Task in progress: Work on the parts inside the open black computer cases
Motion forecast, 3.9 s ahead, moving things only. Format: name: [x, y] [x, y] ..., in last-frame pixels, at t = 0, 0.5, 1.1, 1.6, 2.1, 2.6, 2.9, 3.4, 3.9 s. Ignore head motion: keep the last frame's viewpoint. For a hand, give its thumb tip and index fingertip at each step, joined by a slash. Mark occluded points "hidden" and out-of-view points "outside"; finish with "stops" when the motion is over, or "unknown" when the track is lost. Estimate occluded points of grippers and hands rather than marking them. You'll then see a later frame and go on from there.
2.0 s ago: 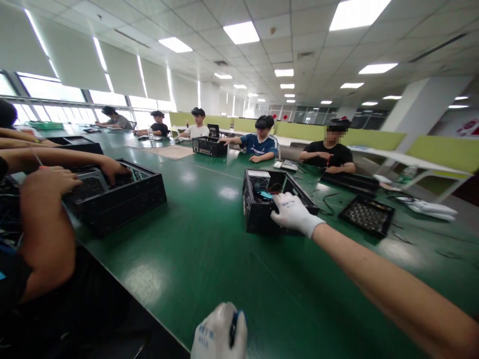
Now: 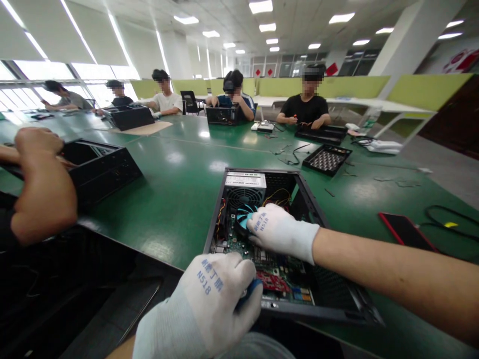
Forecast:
teal CPU cooler fan: [249, 219] [252, 217] [248, 216] [258, 207] [278, 197] [278, 199] [278, 199] [272, 199] [270, 201]
left hand: [255, 282]/[246, 293] [257, 282]/[249, 292] [257, 281]/[247, 293] [255, 281]/[246, 293] [256, 281]/[248, 292] [256, 278]/[249, 287] [260, 263]/[257, 257] [253, 234]/[260, 222] [252, 234]/[258, 222]
right hand: [251, 237]/[258, 232] [255, 231]/[259, 232] [253, 234]/[256, 236] [260, 227]/[268, 228] [281, 208]/[285, 209] [275, 208]/[284, 200] [281, 209]/[287, 204] stops

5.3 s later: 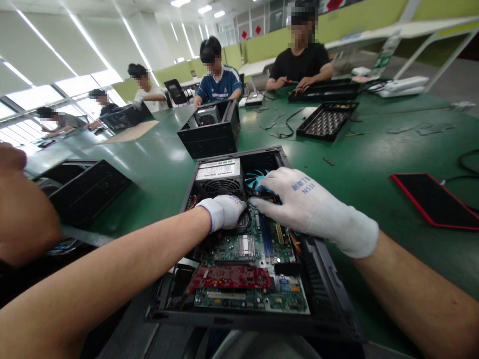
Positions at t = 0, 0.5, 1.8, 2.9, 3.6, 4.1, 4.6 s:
black computer case with green motherboard: [249, 244] [249, 244] [249, 244] [241, 241] [154, 212] [118, 200] [81, 189]
left hand: [239, 224]/[244, 212] [239, 224]/[243, 213] [240, 227]/[242, 214] [255, 216]/[246, 215] unknown
right hand: [253, 202]/[262, 194] [253, 202]/[261, 193] [253, 202]/[261, 193] [297, 217]/[303, 187] unknown

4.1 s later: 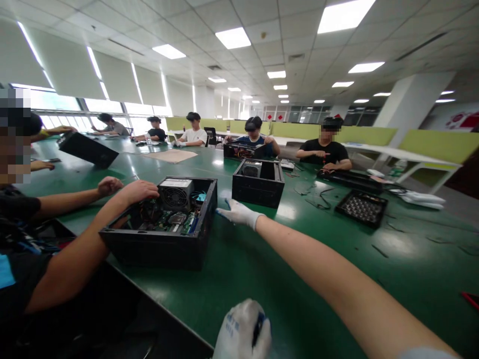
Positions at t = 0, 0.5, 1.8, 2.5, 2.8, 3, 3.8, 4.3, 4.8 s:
black computer case with green motherboard: [166, 221] [141, 197] stops
black computer case with dark motherboard: [258, 182] [257, 183] [347, 296] [368, 332] [387, 358] [387, 358] outside [390, 358] [387, 354]
black CPU cooler fan: hidden hidden [313, 290] [313, 290] [313, 290] [305, 286] [312, 285] [344, 279] [341, 261]
left hand: [261, 327]/[260, 310] [259, 318]/[260, 317] [339, 335]/[326, 340] outside outside outside outside outside outside
right hand: [215, 210]/[223, 200] [262, 188]/[265, 181] outside outside [328, 334]/[323, 308] [313, 307]/[311, 304] [326, 314]/[317, 309] [346, 294]/[339, 288] [349, 282]/[342, 278]

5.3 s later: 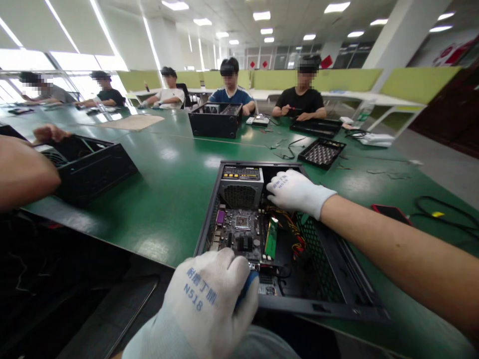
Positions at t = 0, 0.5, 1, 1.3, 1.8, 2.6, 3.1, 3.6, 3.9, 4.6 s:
left hand: [248, 274]/[240, 289] [259, 240]/[258, 232] [240, 230]/[247, 216] [239, 227]/[246, 212] [241, 226]/[244, 219] [241, 225]/[245, 217] [242, 229]/[246, 219] [243, 228]/[246, 216] [243, 227]/[246, 216] [252, 234]/[254, 214]
right hand: [269, 195]/[274, 194] [279, 196]/[279, 193] [281, 199]/[279, 195] [280, 202]/[280, 197] [281, 202]/[280, 198] [281, 202]/[280, 199] [281, 202]/[280, 198] [280, 203]/[279, 197] [280, 203]/[280, 197] [286, 199]/[282, 195]

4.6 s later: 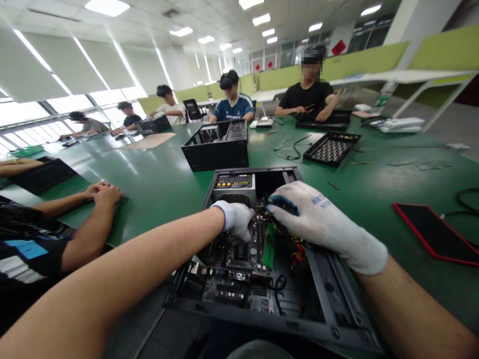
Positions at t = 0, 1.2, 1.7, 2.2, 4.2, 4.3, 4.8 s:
black computer case with dark motherboard: [258, 259] [149, 208] [110, 187] stops
large black computer case with red card: [218, 146] [218, 146] [215, 148] [216, 151] [251, 250] [250, 251] [247, 256]
silver heatsink: hidden hidden hidden hidden [233, 216] [233, 216] [243, 211]
small silver CPU chip: hidden hidden [206, 257] hidden [210, 304] stops
left hand: [249, 242]/[253, 221] [213, 255]/[215, 251] [209, 249]/[210, 248] unknown
right hand: [269, 207]/[270, 202] [169, 188]/[174, 181] [218, 154]/[220, 146] [223, 153]/[225, 145] unknown

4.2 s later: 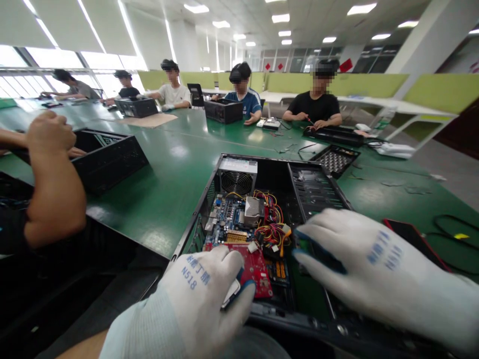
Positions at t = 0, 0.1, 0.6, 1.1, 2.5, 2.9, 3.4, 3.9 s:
silver heatsink: [254, 209] [254, 209] [254, 206] [265, 183] [277, 186] stops
left hand: [247, 280]/[236, 284] [246, 280]/[236, 284] [246, 278]/[236, 281] [248, 277]/[235, 282] [257, 224]/[249, 218] [254, 219]/[248, 206] [247, 223]/[251, 215] [248, 222]/[253, 213]

